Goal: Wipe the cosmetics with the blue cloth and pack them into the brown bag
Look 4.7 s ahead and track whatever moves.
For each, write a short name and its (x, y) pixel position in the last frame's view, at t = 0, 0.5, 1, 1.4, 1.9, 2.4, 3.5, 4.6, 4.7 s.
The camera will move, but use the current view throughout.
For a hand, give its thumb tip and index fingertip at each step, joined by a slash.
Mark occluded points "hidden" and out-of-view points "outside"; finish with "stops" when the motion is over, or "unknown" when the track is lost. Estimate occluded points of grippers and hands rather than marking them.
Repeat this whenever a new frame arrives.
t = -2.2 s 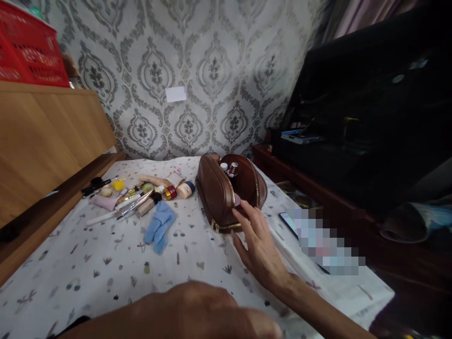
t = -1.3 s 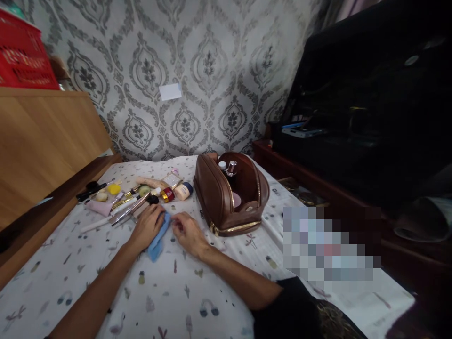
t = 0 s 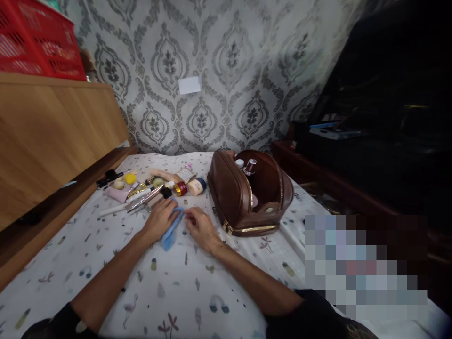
blue cloth: (171, 231) (167, 221) (169, 221) (167, 219) (175, 220) (175, 228) (153, 207) (123, 209) (124, 209)
left hand: (179, 210)/(178, 211) (168, 199)/(167, 203) (169, 200)/(168, 204) (166, 198)/(165, 202) (178, 206)/(177, 211) (180, 208)/(180, 213) (148, 187)/(147, 190) (115, 200)/(124, 192) (114, 200)/(123, 193)
right hand: (188, 220)/(181, 214) (189, 221)/(181, 215) (188, 221)/(181, 216) (188, 222)/(181, 217) (177, 227)/(177, 218) (178, 221)/(187, 235) stops

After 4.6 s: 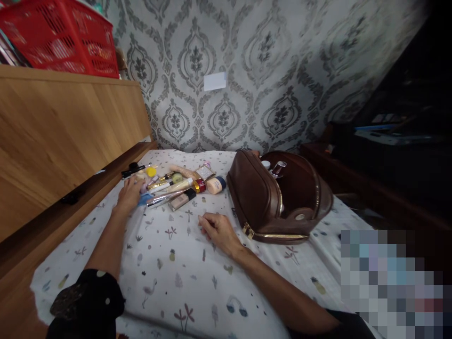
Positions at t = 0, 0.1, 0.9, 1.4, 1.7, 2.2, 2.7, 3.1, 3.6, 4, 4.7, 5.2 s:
blue cloth: (144, 200) (144, 200) (173, 198) (191, 218) (190, 209) (185, 205) (191, 212) (194, 211) (196, 214) (191, 213) (192, 223) (196, 219)
pink cosmetic tube with silver cap: (141, 185) (142, 186) (174, 182) (202, 203) (202, 200) (196, 201) (205, 205) (208, 202) (217, 203) (217, 201) stops
left hand: (138, 190)/(146, 184) (137, 191)/(145, 185) (175, 185)/(172, 186) (197, 203)/(198, 203) (192, 199)/(192, 187) (188, 201)/(189, 193) (196, 203)/(198, 203) (197, 211)/(200, 202) (203, 211)/(206, 204) (188, 202)/(197, 198) (194, 216)/(201, 208) (196, 209)/(195, 209)
right hand: (199, 218)/(203, 232) (199, 218)/(204, 232) (199, 216)/(199, 207) (201, 212)/(203, 204) (204, 212)/(205, 208) (205, 211)/(206, 205) (210, 204)/(213, 199) (214, 202)/(220, 202) (217, 199)/(215, 202) (217, 198)/(216, 201) stops

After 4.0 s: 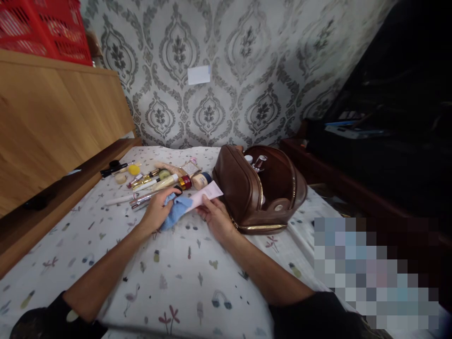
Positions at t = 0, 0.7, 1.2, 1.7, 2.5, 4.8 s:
blue cloth: (176, 210) (177, 220) (181, 216) (180, 215) (176, 229) (175, 211)
pink cosmetic tube with silver cap: (201, 197) (199, 197) (199, 195) (202, 194) (198, 198) (189, 195)
left hand: (172, 200)/(181, 195) (179, 213)/(186, 205) (180, 206)/(180, 206) (182, 210)/(179, 209) (184, 211)/(181, 207) (179, 205)/(175, 194)
right hand: (202, 194)/(201, 196) (204, 192)/(204, 194) (202, 192)/(203, 194) (200, 194)/(200, 193) (198, 196)/(199, 197) (183, 217)/(189, 212)

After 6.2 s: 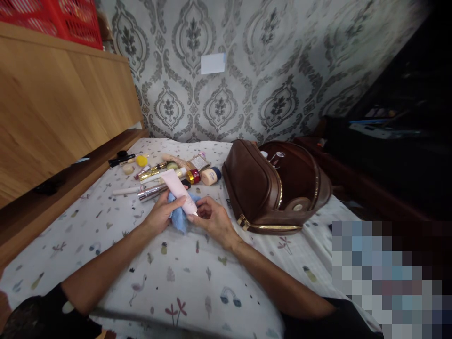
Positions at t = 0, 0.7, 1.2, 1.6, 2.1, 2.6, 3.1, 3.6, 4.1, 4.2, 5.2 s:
blue cloth: (179, 216) (180, 212) (183, 214) (185, 214) (184, 213) (185, 211) (184, 212) (184, 210) (199, 207) (202, 207) (193, 200)
left hand: (188, 196)/(186, 187) (187, 197)/(187, 186) (190, 199)/(188, 189) (191, 200)/(187, 189) (190, 200)/(186, 190) (194, 210)/(189, 196) (196, 207)/(190, 200) (191, 195)/(180, 195) (192, 217)/(203, 200) (194, 218)/(210, 206) (181, 208)/(199, 196)
right hand: (186, 216)/(195, 207) (190, 213)/(197, 197) unknown

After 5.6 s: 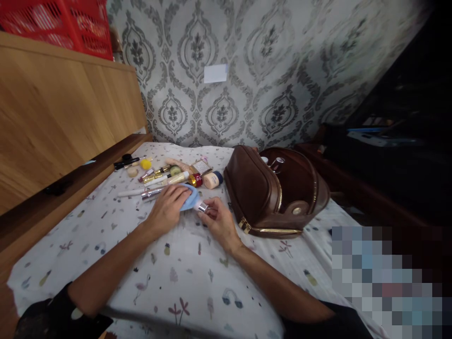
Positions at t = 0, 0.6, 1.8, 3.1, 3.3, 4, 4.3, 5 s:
blue cloth: (190, 198) (182, 195) (191, 209) (183, 208) (181, 208) (185, 208) (185, 208) (182, 209)
pink cosmetic tube with silver cap: (196, 202) (193, 201) (196, 214) (193, 208) (193, 209) (196, 207) (196, 215) (195, 218)
left hand: (177, 202)/(194, 193) (175, 201)/(188, 191) (197, 212)/(195, 204) unknown
right hand: (198, 213)/(204, 206) (200, 208)/(205, 201) (195, 214)/(200, 207) (202, 207)/(202, 198) (202, 208)/(201, 196) (209, 197)/(208, 191) (197, 208)/(194, 203) (193, 214)/(189, 210)

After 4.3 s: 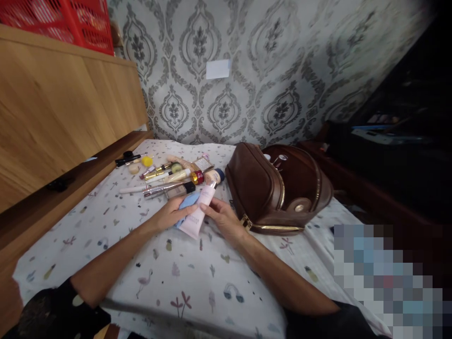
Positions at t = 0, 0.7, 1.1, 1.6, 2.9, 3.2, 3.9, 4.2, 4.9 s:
blue cloth: (187, 204) (184, 205) (184, 204) (180, 209) (249, 224) (264, 207) (260, 208) stops
pink cosmetic tube with silver cap: (198, 212) (197, 214) (195, 212) (193, 201) (301, 190) (325, 167) (344, 156) (303, 169) (283, 174)
left hand: (197, 207)/(199, 208) (193, 197)/(194, 182) (199, 204)/(199, 188) (189, 193)/(184, 186) (255, 179)/(253, 209) (272, 162)/(268, 192) (277, 179)/(273, 174) (279, 180)/(274, 175) (276, 187)/(276, 176)
right hand: (199, 204)/(195, 200) (195, 210)/(191, 207) (188, 224)/(191, 214) (194, 223)/(194, 210) (363, 190)/(358, 183) (429, 143)/(392, 149) (363, 137)/(367, 143) (304, 159)/(306, 162) (285, 162)/(283, 161)

